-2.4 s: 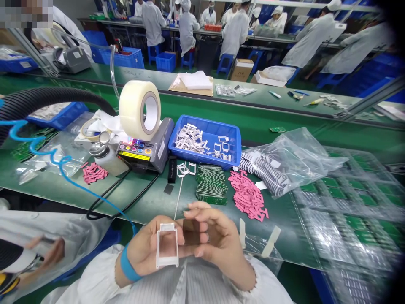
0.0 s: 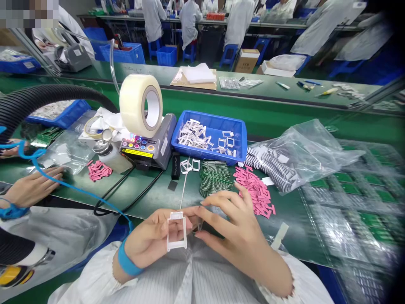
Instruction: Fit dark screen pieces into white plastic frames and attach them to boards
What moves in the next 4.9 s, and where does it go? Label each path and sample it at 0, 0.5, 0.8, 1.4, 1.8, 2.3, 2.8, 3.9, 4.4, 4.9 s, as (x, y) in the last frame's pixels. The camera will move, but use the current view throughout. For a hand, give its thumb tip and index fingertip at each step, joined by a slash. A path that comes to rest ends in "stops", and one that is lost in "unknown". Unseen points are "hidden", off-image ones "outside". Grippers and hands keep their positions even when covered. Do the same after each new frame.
white plastic frame: (177, 231) (185, 223) (185, 233) (190, 230) (187, 227) (187, 234) (185, 217) (196, 247) (191, 246) (164, 215)
dark screen piece: (194, 223) (187, 222) (185, 232) (194, 238) (190, 229) (188, 236) (185, 217) (196, 247) (190, 244) (164, 215)
small white backing sheet: hidden hidden hidden hidden hidden hidden hidden (216, 236) (196, 219) (178, 200)
left hand: (170, 223)/(190, 225) (178, 220)/(199, 216) (174, 231)/(198, 231) (178, 228)/(201, 228) (176, 226)/(200, 222) (176, 233)/(197, 232) (175, 214)/(190, 206) (187, 238)/(205, 239) (183, 240)/(199, 235) (156, 207)/(175, 207)
right hand: (199, 224)/(197, 213) (199, 237)/(197, 212) (197, 251)/(190, 219) (203, 257)/(194, 223) (200, 245)/(193, 215) (196, 254)/(189, 224) (216, 235)/(218, 186) (218, 227)/(215, 222) (202, 214)/(193, 210) (202, 218)/(202, 224)

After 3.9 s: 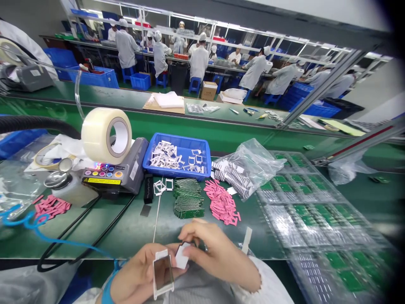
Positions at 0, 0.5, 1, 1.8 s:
white plastic frame: (163, 274) (157, 273) (131, 246) (151, 238)
dark screen piece: (163, 273) (157, 271) (131, 246) (151, 237)
small white backing sheet: (182, 256) (163, 243) (146, 226) (179, 224)
left hand: (153, 265)/(173, 261) (149, 269)/(166, 259) (121, 239)/(143, 234) (142, 244)/(157, 222)
right hand: (185, 246)/(182, 241) (170, 236)/(160, 234) (175, 239)/(175, 247) (186, 233)/(181, 224)

